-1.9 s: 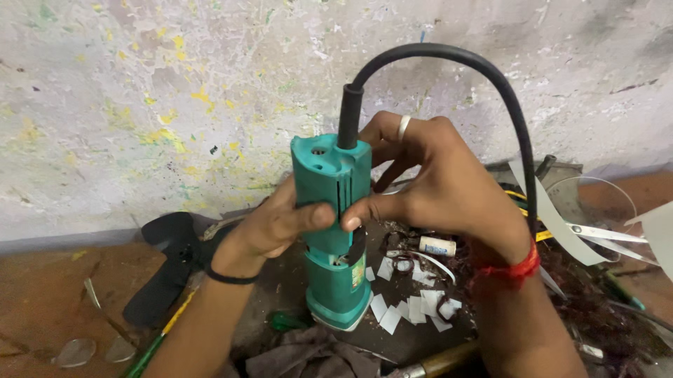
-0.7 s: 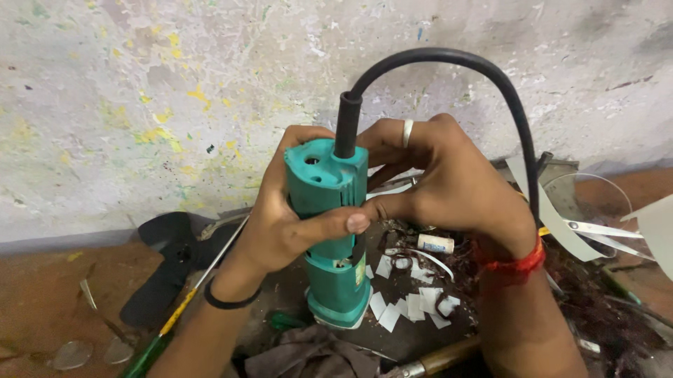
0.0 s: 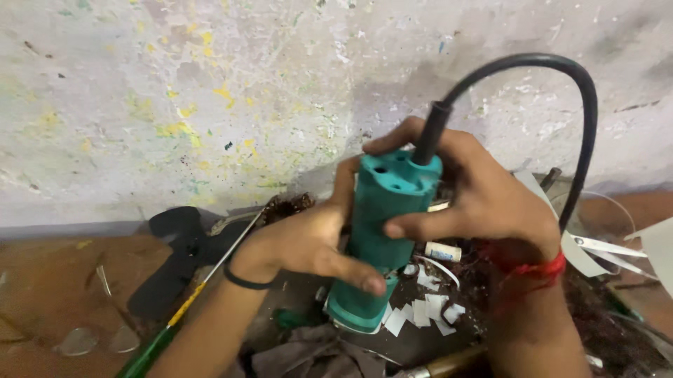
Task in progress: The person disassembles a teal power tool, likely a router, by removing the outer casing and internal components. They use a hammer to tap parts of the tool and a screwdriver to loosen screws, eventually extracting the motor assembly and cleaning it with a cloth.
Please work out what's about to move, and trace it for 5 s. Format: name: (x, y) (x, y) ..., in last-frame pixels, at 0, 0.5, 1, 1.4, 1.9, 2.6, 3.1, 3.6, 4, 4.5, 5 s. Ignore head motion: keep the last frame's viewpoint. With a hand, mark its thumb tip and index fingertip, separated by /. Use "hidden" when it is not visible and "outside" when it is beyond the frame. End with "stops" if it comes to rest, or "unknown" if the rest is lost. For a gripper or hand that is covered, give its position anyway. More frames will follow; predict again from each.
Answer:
teal angle grinder with black cord: (381, 239) (396, 232) (393, 227) (395, 231) (399, 232) (401, 232) (398, 228) (397, 230) (393, 228) (386, 225) (366, 208)
left hand: (379, 292)/(388, 159) (395, 302)/(408, 223) (405, 282)/(384, 194) (392, 234)/(406, 208) (383, 246)/(403, 199) (386, 217)/(408, 201) (412, 262)/(403, 211) (386, 286)/(407, 207) (376, 232)/(409, 204) (376, 231)/(393, 214) (365, 185)/(372, 171)
right hand: (395, 233)/(372, 155) (452, 219)/(402, 158) (445, 193)/(403, 138) (457, 191)/(410, 143) (461, 193)/(414, 139) (472, 195)/(419, 144) (466, 194)/(414, 144) (443, 193)/(408, 139) (440, 187)/(405, 134) (428, 186)/(392, 135) (363, 177)/(380, 78)

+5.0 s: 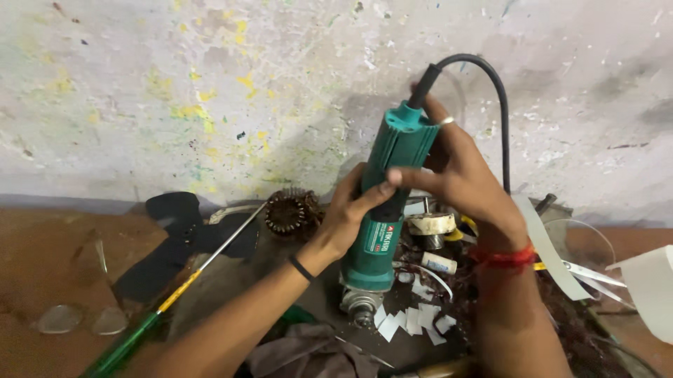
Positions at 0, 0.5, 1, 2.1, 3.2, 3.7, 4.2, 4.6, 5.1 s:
teal angle grinder with black cord: (386, 208) (372, 204) (371, 205) (361, 202) (390, 219) (395, 230) (388, 231) (391, 232) (381, 234)
left hand: (389, 186)/(389, 175) (374, 174)/(366, 174) (362, 173)/(366, 170) (352, 169)/(354, 173) (419, 158)/(394, 115) (450, 155)/(422, 131) (445, 189)/(426, 110) (453, 197)/(425, 129) (410, 215)/(420, 137)
right hand: (390, 177)/(415, 88) (368, 210)/(403, 100) (373, 216)/(400, 101) (355, 205)/(397, 111) (392, 190)/(405, 171) (399, 216)/(409, 193) (394, 248)/(396, 189) (396, 251)/(400, 201) (407, 255)/(384, 197)

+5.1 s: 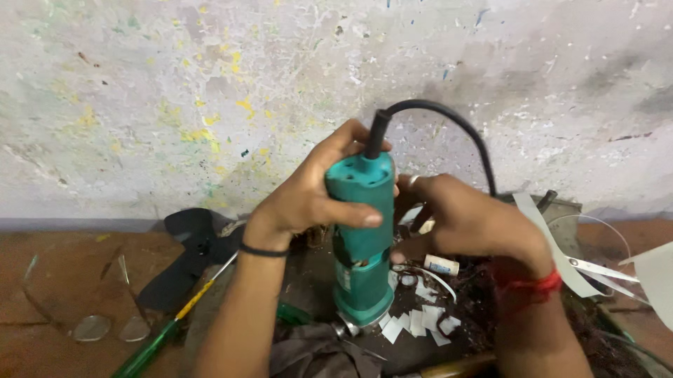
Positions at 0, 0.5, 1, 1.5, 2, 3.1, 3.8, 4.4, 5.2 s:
teal angle grinder with black cord: (362, 242) (339, 244) (340, 244) (335, 242) (330, 248) (345, 203) (348, 205) (370, 212) (390, 204)
left hand: (382, 223)/(391, 148) (296, 208)/(328, 149) (323, 199)/(335, 145) (330, 196)/(327, 149) (320, 203)/(318, 153) (359, 168)/(335, 124) (359, 174)/(329, 128) (385, 166)/(386, 114) (391, 169)/(400, 134)
right hand: (389, 261)/(369, 206) (350, 283)/(365, 230) (347, 286)/(370, 237) (338, 282)/(355, 212) (340, 289)/(355, 234) (332, 241)/(356, 213) (334, 240)/(354, 190) (381, 192)/(365, 152) (443, 188)/(392, 160)

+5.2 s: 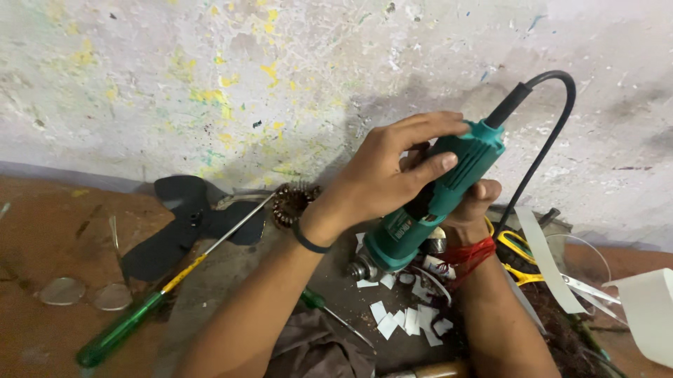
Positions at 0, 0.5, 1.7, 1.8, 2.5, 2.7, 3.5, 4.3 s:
teal angle grinder with black cord: (431, 197) (427, 202) (417, 210) (417, 213) (441, 222) (415, 221) (421, 225) (433, 206)
left hand: (454, 162)/(467, 127) (459, 147)/(451, 133) (487, 107)/(488, 129) (491, 105)/(493, 126) (482, 112)/(496, 137) (474, 103)/(489, 110) (509, 125)/(498, 127) (498, 183)/(491, 145)
right hand: (482, 189)/(429, 154) (479, 164)/(448, 110) (459, 151)/(428, 140) (460, 158)/(430, 141) (444, 192)/(414, 167) (437, 187)/(409, 155) (480, 151)/(457, 115) (584, 118)/(523, 98)

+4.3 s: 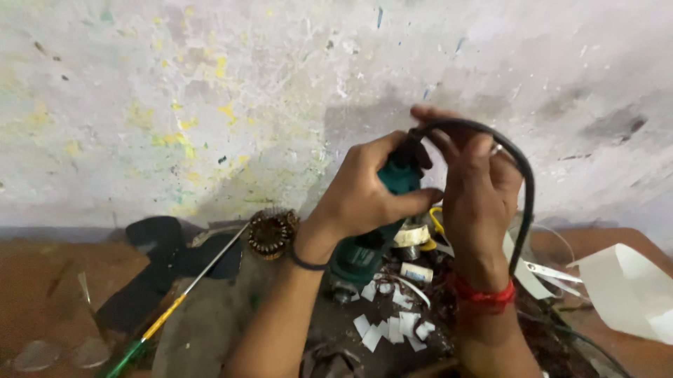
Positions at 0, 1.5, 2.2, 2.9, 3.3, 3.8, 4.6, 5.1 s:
teal angle grinder with black cord: (381, 223) (391, 227) (388, 219) (431, 202) (419, 221) (407, 220) (369, 220) (372, 227)
hammer with wooden handle: (412, 373) (412, 373) (412, 373) (412, 373) (412, 373) (412, 373) outside (502, 223)
left hand: (436, 194)/(427, 160) (442, 230)/(434, 164) (430, 208)/(421, 152) (446, 175)/(451, 161) (455, 185)/(454, 168) (429, 229)/(432, 171) (384, 205)/(402, 183) (389, 217)/(411, 178)
right hand: (485, 136)/(439, 121) (480, 76)/(441, 104) (467, 118)/(428, 122) (498, 111)/(462, 137) (481, 111)/(455, 131) (459, 114)/(431, 123) (425, 377)/(422, 371) (513, 257)/(506, 210)

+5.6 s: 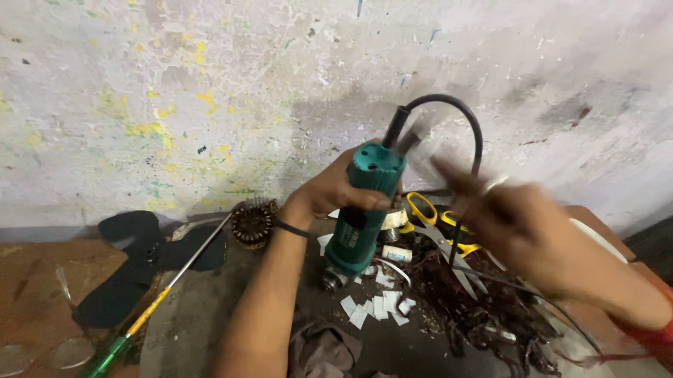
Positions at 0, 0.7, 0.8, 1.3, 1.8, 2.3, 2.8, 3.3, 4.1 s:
hammer with wooden handle: (442, 173) (495, 168) (521, 155) (491, 168) (511, 164) (555, 167) (558, 154) (485, 162) (518, 163)
left hand: (382, 209)/(399, 161) (383, 206)/(399, 168) (386, 209)/(402, 172) (377, 212)/(398, 174) (373, 212)/(398, 179) (323, 180)/(371, 153) (373, 190)/(380, 143) (384, 201)/(392, 155) (371, 218)/(387, 170)
right hand: (464, 212)/(464, 176) (499, 203)/(496, 189) (498, 193)/(493, 134) (481, 203)/(468, 149) (498, 196)/(496, 138) (554, 188)/(550, 127) (554, 162)/(544, 124) (473, 187)/(480, 138) (510, 215)/(500, 179)

